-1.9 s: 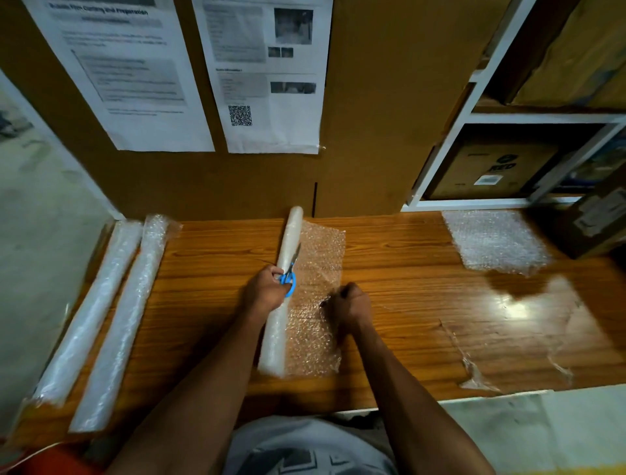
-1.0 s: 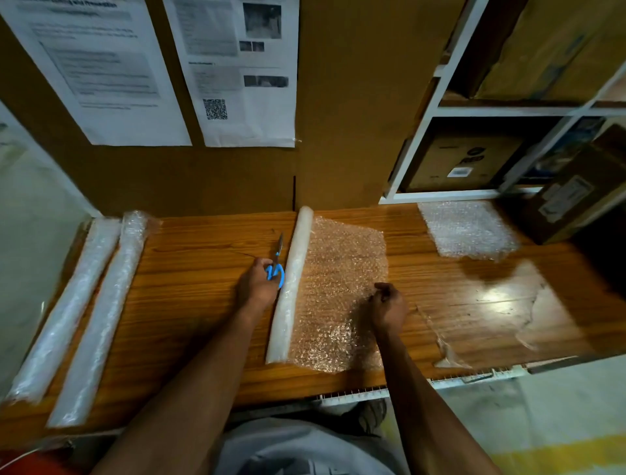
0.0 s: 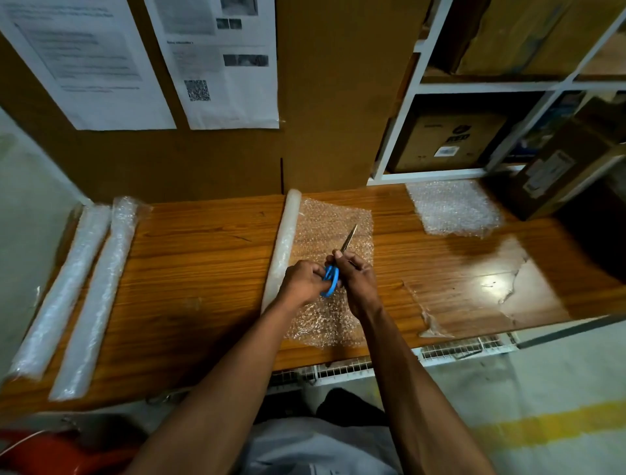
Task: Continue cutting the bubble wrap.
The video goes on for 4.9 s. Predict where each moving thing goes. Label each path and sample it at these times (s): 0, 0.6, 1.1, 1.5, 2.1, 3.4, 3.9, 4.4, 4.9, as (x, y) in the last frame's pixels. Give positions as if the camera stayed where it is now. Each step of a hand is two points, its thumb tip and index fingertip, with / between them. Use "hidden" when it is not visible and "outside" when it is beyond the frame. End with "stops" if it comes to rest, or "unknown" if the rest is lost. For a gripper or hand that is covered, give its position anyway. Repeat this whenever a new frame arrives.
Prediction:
blue-handled scissors: (336, 268) (312, 315) (302, 348) (279, 380) (276, 373) (287, 357) (292, 351) (297, 335) (295, 334)
left hand: (338, 286)/(330, 281) (319, 323)/(325, 326) (309, 366)/(312, 365) (284, 387)/(287, 397) (285, 372)/(285, 383) (300, 355)/(294, 366) (294, 365)/(297, 365) (301, 335)/(305, 348) (293, 350)/(299, 349)
right hand: (337, 256)/(333, 257) (327, 348)/(329, 334) (328, 332)/(330, 321) (324, 336)/(327, 322) (314, 329)/(322, 324) (303, 339)/(328, 301) (303, 342)/(328, 301) (305, 338)/(327, 300) (315, 321)/(317, 292)

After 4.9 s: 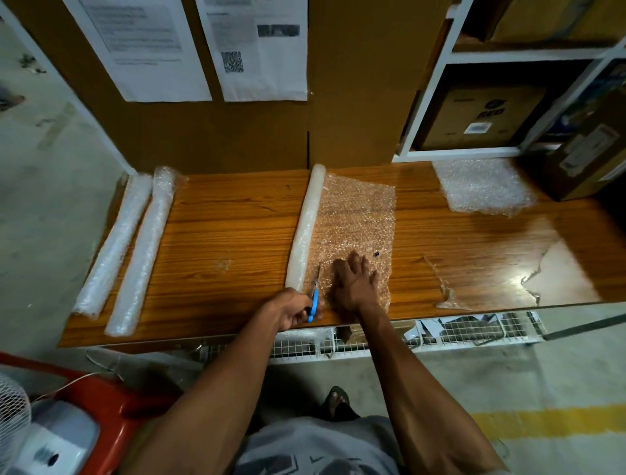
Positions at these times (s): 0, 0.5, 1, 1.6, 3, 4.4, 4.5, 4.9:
blue-handled scissors: (315, 295) (309, 302) (312, 295) (313, 291) (324, 272) (336, 259) (335, 260) (342, 259)
bubble wrap roll: (305, 228) (277, 225) (294, 226) stops
left hand: (312, 308)/(319, 309) (308, 310)/(316, 310) (314, 306)/(314, 309) (322, 290)/(316, 307) (338, 275)/(330, 287) (343, 268)/(343, 272) (342, 272)/(340, 275) (355, 265)/(351, 274)
right hand: (335, 285)/(337, 260) (301, 268)/(288, 247) (334, 281)/(341, 259) (332, 282)/(344, 260) (332, 280)/(346, 255) (352, 270)/(364, 247) stops

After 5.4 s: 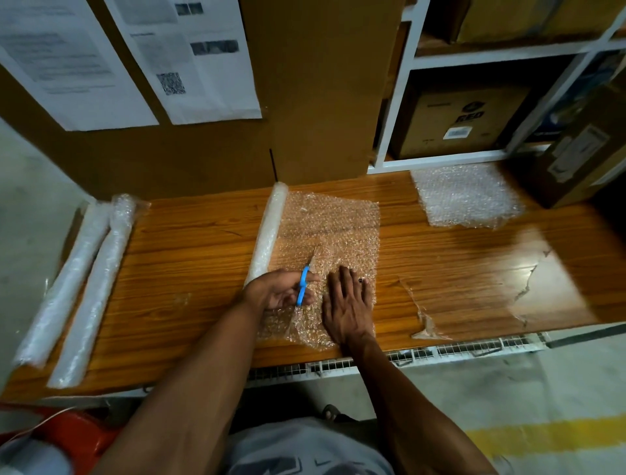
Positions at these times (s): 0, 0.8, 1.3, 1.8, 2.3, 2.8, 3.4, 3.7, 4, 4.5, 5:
blue-handled scissors: (304, 277) (306, 281) (309, 268) (314, 266) (319, 257) (321, 253) (325, 245) (324, 243) (325, 242) (328, 232) (327, 230)
left hand: (317, 280)/(315, 287) (310, 285)/(315, 290) (315, 275)/(317, 281) (325, 272)/(321, 282) (330, 263)/(328, 272) (328, 261)/(329, 265) (332, 248)/(336, 254) (333, 250)/(331, 253) (335, 249)/(333, 255) (341, 234)/(336, 246) (334, 239)/(334, 242)
right hand: (327, 294)/(336, 271) (319, 283)/(328, 257) (322, 277)/(328, 259) (330, 258)/(336, 246) (330, 263)/(339, 239) (338, 251)/(345, 234) (343, 250)/(351, 230) (342, 250)/(351, 229) (343, 237)/(352, 226) (341, 238)/(348, 218) (344, 231)/(349, 221)

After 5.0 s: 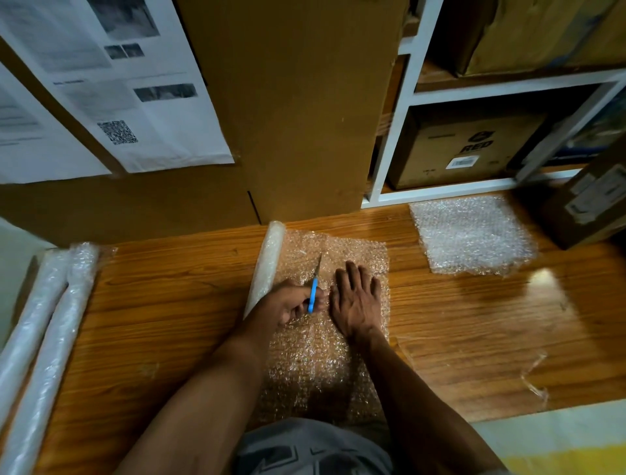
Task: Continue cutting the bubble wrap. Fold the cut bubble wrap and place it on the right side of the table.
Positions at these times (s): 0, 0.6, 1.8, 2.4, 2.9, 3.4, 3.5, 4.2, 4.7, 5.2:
blue-handled scissors: (315, 286) (318, 279) (320, 266) (317, 258) (310, 256) (303, 272) (305, 278) (294, 304) (294, 311) (294, 311)
bubble wrap roll: (260, 290) (260, 290) (260, 290) (260, 290) (260, 290) (260, 290) (260, 290) (266, 268) (256, 302) (256, 302)
left hand: (323, 297)/(323, 299) (328, 284)/(327, 295) (335, 270)/(330, 284) (330, 263)/(325, 268) (324, 258)/(320, 267) (305, 294)/(307, 286) (303, 299)/(307, 293) (278, 305)/(273, 302) (329, 333)/(331, 319) (333, 346)/(336, 334)
right hand: (334, 286)/(341, 269) (337, 289)/(347, 261) (336, 287)/(347, 261) (335, 287)/(347, 261) (336, 287)/(347, 260) (336, 289)/(346, 262) (336, 293)/(346, 266) (338, 322)/(348, 294) (361, 329)/(364, 325) (369, 357)/(374, 342)

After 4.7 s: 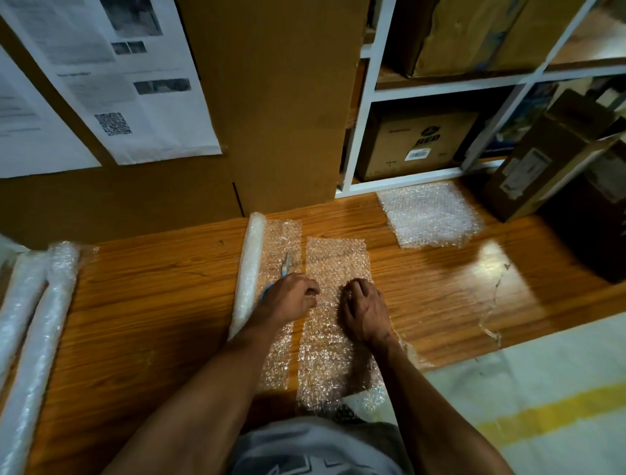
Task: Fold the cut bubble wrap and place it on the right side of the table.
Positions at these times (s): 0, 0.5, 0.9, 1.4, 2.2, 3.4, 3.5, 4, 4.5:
bubble wrap sheet: (337, 323) (334, 321) (334, 312) (335, 279) (345, 260) (422, 228) (427, 222) (434, 217) (424, 219)
left hand: (318, 303)/(319, 291) (322, 315)/(324, 304) (315, 305)/(320, 304) (328, 238)/(328, 240) (327, 239)/(325, 231) (400, 202)/(412, 196) (405, 205)/(417, 194) (414, 200)/(423, 184) (403, 202)/(404, 189)
right hand: (346, 296)/(348, 294) (354, 320)/(358, 308) (356, 309)/(358, 304) (366, 253)/(366, 256) (387, 231)/(371, 240) (453, 210)/(447, 204) (455, 211)/(451, 193) (462, 203)/(461, 178) (454, 199)/(446, 186)

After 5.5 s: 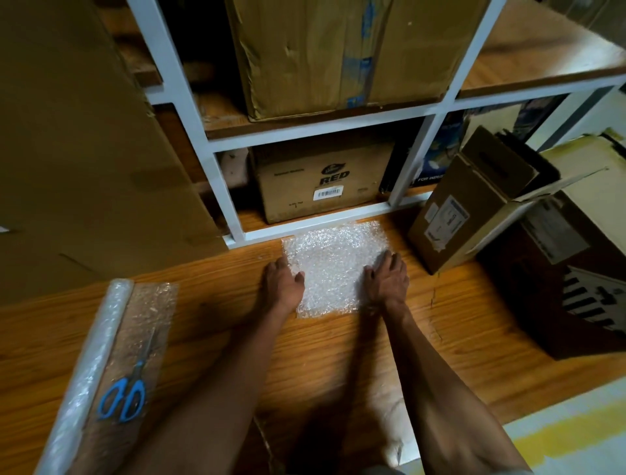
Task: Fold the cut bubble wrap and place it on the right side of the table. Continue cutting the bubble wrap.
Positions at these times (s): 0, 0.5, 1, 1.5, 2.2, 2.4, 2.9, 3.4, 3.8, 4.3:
bubble wrap roll: (86, 378) (86, 378) (86, 378) (86, 378) (86, 378) (86, 378) (70, 408) (56, 406) (49, 407) (49, 407)
small dark bead: hidden hidden hidden (193, 457) (158, 409) (148, 396) (145, 398) hidden hidden hidden
left hand: (300, 271)/(282, 256) (307, 274)/(297, 261) (276, 285)/(283, 277) (200, 343)/(214, 336) (139, 409)/(152, 411) (119, 418)/(136, 414) (99, 445)/(104, 423) (87, 445)/(90, 434) (71, 442)/(82, 438) (64, 450)/(75, 444)
right hand: (367, 267)/(389, 253) (372, 265)/(387, 259) (360, 271)/(368, 256) (257, 366)/(262, 355) outside/(190, 420) outside/(187, 425) outside/(137, 426) (125, 436)/(148, 398) (149, 457)/(136, 442) (172, 470)/(177, 443)

